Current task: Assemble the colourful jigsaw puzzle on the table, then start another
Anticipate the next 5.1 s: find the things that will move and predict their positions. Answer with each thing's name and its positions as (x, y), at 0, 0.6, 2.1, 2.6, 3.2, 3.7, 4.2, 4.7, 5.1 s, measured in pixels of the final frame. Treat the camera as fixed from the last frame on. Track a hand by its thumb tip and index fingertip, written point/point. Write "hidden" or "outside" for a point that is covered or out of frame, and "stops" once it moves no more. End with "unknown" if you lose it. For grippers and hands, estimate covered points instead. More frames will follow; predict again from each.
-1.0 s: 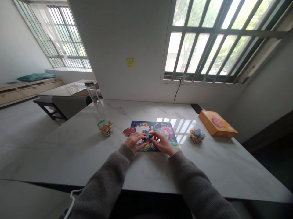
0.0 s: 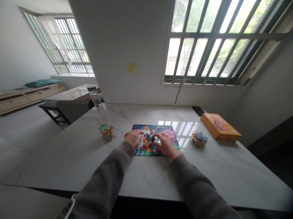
dark multicoloured jigsaw piece: (150, 139) (147, 133) (149, 133) (150, 131) (141, 128) stops
left hand: (141, 136)/(144, 134) (140, 136)/(143, 134) (140, 134)/(143, 131) (138, 134)/(140, 132) (134, 133)/(137, 132) (135, 134)/(138, 133) (136, 135)/(140, 133) (136, 136)/(140, 133) (131, 133)/(135, 129)
right hand: (154, 143)/(153, 137) (150, 135)/(150, 132) (153, 133)/(151, 132) (148, 135)/(150, 131) (146, 128)/(144, 127) (146, 130)/(143, 130) (145, 136)/(140, 134) (145, 136)/(140, 133) (154, 139)/(148, 135)

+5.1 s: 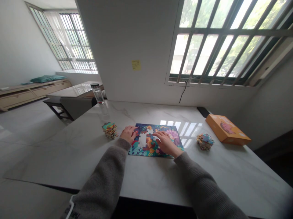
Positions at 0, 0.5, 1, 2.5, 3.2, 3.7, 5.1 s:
red-brown jigsaw piece: (136, 130) (133, 133) (133, 133) (158, 140) (155, 140) (154, 140) (152, 144)
left hand: (134, 132)/(138, 128) (134, 138)/(132, 133) (132, 136)/(132, 132) (152, 140)/(152, 136) (153, 144)/(152, 137) (152, 145)/(153, 137) (153, 140)/(151, 138)
right hand: (158, 139)/(152, 135) (161, 144)/(156, 138) (161, 144)/(156, 138) (160, 138)/(162, 139) (159, 138)/(159, 136) (158, 146)/(156, 142) (156, 145)/(155, 135)

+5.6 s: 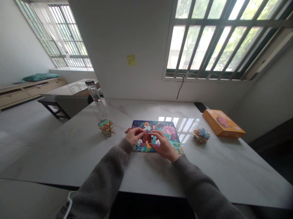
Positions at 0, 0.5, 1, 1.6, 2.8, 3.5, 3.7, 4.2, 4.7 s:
red-brown jigsaw piece: (147, 138) (148, 141) (139, 140) (139, 140) (139, 134) stops
left hand: (147, 134)/(145, 134) (128, 131)/(132, 131) (128, 139)/(133, 141) (129, 140)/(135, 140) (128, 140)/(134, 139) (129, 139)/(134, 139) stops
right hand: (150, 143)/(149, 136) (152, 145)/(150, 142) (142, 142)/(138, 141) (142, 142)/(137, 142) (143, 133)/(142, 132) (141, 133)/(140, 132) (140, 137)/(140, 131) (142, 136)/(143, 129) (141, 135)/(140, 133)

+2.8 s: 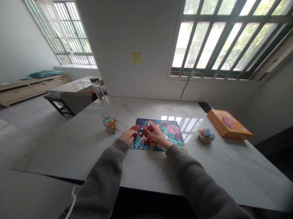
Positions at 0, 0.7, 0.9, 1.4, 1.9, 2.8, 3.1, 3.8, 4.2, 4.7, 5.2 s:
left hand: (132, 137)/(138, 137) (133, 137)/(138, 137) (133, 137)/(138, 137) (133, 136)/(138, 136) (135, 136)/(138, 137) (142, 138)/(144, 130) (141, 137)/(144, 131) (142, 138)/(145, 133) (142, 138)/(145, 133) (135, 131)/(138, 128) (135, 134)/(139, 131)
right hand: (147, 131)/(146, 130) (145, 131)/(144, 131) (144, 135)/(144, 129) (146, 134)/(147, 128) (145, 133)/(144, 131) (147, 135)/(145, 133) (148, 135)/(145, 133) (150, 137)/(145, 134) (150, 138)/(145, 134) (150, 138)/(146, 135) (142, 135)/(143, 132)

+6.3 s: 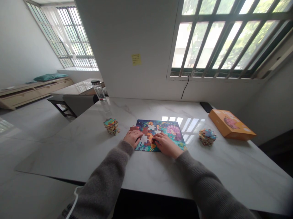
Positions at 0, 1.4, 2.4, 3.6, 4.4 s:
red-brown jigsaw piece: (135, 128) (151, 134) (152, 137) (152, 140) (150, 140)
left hand: (140, 138)/(144, 135) (145, 140)/(146, 136) (151, 142)/(149, 132) (151, 140)/(148, 137) (135, 132)/(137, 132)
right hand: (156, 141)/(152, 142) (156, 134)/(155, 127) (155, 136)/(158, 139) (156, 138)/(154, 134) (152, 145)/(151, 139)

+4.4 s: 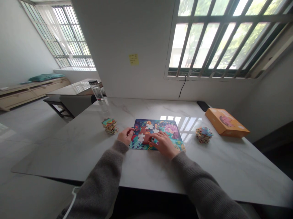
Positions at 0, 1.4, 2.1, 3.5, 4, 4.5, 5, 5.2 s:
red-brown jigsaw piece: (148, 139) (146, 133) (143, 137) stops
left hand: (133, 131)/(135, 131) (142, 137)/(143, 136) (143, 138)/(141, 140) (135, 140)/(136, 139) (137, 142)/(137, 138) (137, 143)/(139, 139) (138, 142)/(140, 136) (139, 141)/(141, 137)
right hand: (150, 143)/(149, 138) (146, 140)/(146, 131) (146, 138)/(145, 133) (144, 135)/(143, 134) (144, 135)/(144, 135) (144, 143)/(142, 140) (143, 147)/(141, 139) (144, 146)/(141, 140)

